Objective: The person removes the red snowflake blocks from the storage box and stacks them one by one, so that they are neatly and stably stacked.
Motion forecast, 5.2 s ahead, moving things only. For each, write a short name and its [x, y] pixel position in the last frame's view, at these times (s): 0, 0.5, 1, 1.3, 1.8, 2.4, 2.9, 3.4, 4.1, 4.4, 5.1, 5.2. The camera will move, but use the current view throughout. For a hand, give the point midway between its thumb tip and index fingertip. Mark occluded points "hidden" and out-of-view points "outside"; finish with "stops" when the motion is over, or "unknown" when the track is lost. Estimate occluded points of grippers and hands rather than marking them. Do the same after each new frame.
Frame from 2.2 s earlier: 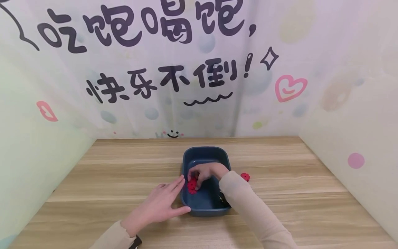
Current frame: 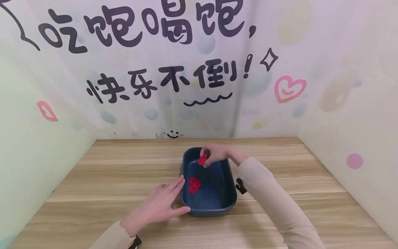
red snowflake block: [202, 160] [217, 159] [233, 160] [240, 165] [246, 175] stops
right hand: [202, 162] [217, 160] [234, 161] [240, 167] [247, 177] stops

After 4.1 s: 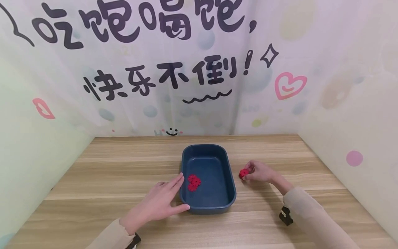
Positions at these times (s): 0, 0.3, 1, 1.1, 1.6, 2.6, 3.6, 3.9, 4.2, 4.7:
right hand: [244, 174] [244, 174] [244, 175] [244, 175] [244, 175] [219, 146] [194, 171] [194, 179] [195, 182] [195, 182]

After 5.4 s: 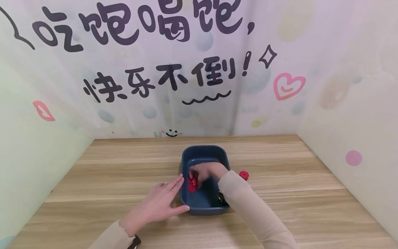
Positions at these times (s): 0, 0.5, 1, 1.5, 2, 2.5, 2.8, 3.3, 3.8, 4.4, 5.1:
red snowflake block: [195, 181] [193, 179] [193, 179] [190, 176] [190, 176] [191, 177] [192, 177] [192, 178] [191, 173] [201, 159] [220, 160]
right hand: [194, 183] [193, 180] [192, 178] [190, 173] [189, 177] [190, 177] [190, 178] [191, 179] [190, 174] [199, 161] [218, 161]

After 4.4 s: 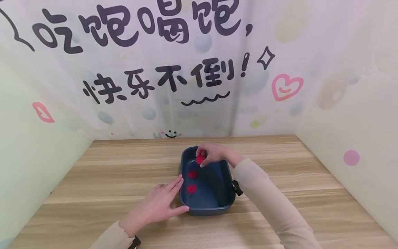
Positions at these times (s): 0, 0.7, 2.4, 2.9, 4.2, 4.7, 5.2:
red snowflake block: [200, 160] [220, 160] [244, 173] stops
right hand: [198, 161] [218, 162] [241, 175] [242, 176] [242, 176] [239, 167] [227, 151]

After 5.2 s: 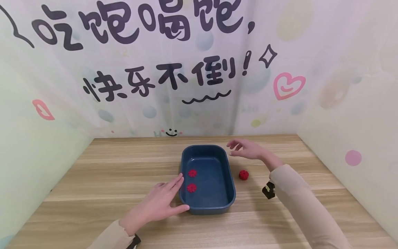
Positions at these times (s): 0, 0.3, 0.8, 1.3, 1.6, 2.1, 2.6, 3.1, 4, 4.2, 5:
right hand: [228, 151] [216, 147] [198, 148] [191, 161] [191, 168] [191, 172] [191, 172] [191, 174] [192, 174] [192, 174] [192, 170]

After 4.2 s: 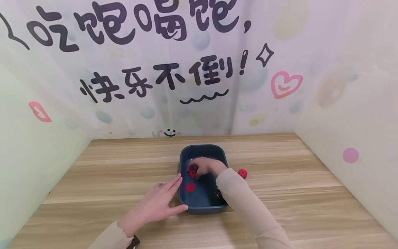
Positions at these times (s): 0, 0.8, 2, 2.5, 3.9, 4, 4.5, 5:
red snowflake block: [192, 174] [192, 168] [213, 156] [223, 153] [243, 171] stops
right hand: [191, 174] [190, 170] [211, 157] [221, 156] [241, 173] stops

